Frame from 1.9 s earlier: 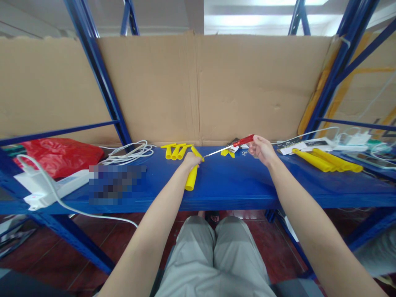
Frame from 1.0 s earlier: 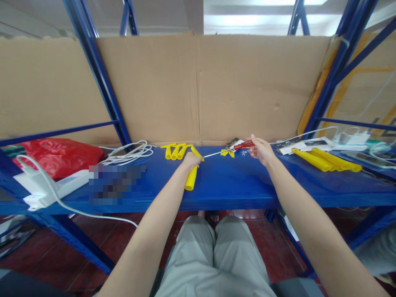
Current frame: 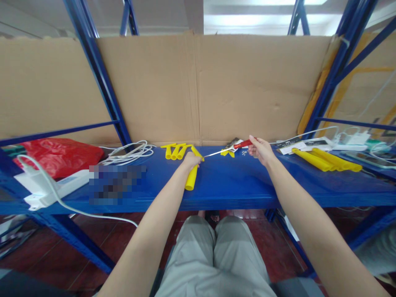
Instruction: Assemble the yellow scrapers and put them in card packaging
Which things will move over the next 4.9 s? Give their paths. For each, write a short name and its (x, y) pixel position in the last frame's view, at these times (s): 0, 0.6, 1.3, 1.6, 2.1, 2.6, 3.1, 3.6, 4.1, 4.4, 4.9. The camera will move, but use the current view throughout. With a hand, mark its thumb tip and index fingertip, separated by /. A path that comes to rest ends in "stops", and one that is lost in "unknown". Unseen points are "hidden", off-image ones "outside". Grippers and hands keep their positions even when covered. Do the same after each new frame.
red-handled screwdriver: (234, 148) (233, 146) (234, 147) (234, 146) (233, 146) (233, 146) (234, 146) (236, 145) (240, 149) (240, 151) (244, 157)
right hand: (246, 133)/(251, 142) (251, 130)/(248, 138) (249, 131)/(252, 141) (249, 133)/(251, 140) (248, 134)/(251, 140) (248, 133)/(253, 141) (248, 134)/(252, 141) (254, 131)/(259, 138) (255, 139)/(256, 143) (255, 143)/(255, 145) (257, 152)/(257, 153)

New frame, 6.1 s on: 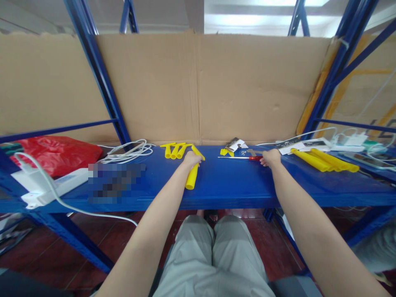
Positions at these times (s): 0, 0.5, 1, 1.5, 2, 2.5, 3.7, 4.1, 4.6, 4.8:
yellow plastic scraper: (194, 168) (196, 166) (202, 159) (200, 160) (198, 164) (198, 163) (198, 163) (202, 161) stops
left hand: (202, 159)/(203, 160) (204, 156)/(200, 145) (206, 160)/(207, 149) (203, 163)/(205, 157) (202, 164)/(208, 160) (201, 163)/(208, 159) (203, 163)/(211, 160) (205, 161)/(215, 158) stops

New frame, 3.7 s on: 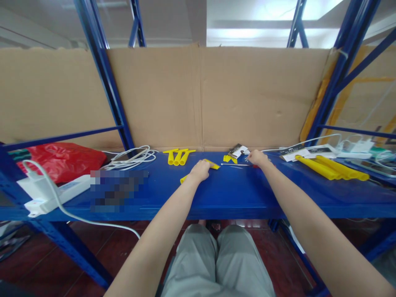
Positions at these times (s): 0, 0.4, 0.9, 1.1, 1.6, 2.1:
left hand: (206, 170)/(215, 166) (209, 168)/(218, 164) (211, 167)/(220, 164) stops
right hand: (250, 158)/(248, 158) (249, 160)/(252, 157) (248, 161)/(250, 158) (249, 160)/(249, 158) (229, 158)/(228, 160) (225, 163)/(225, 165)

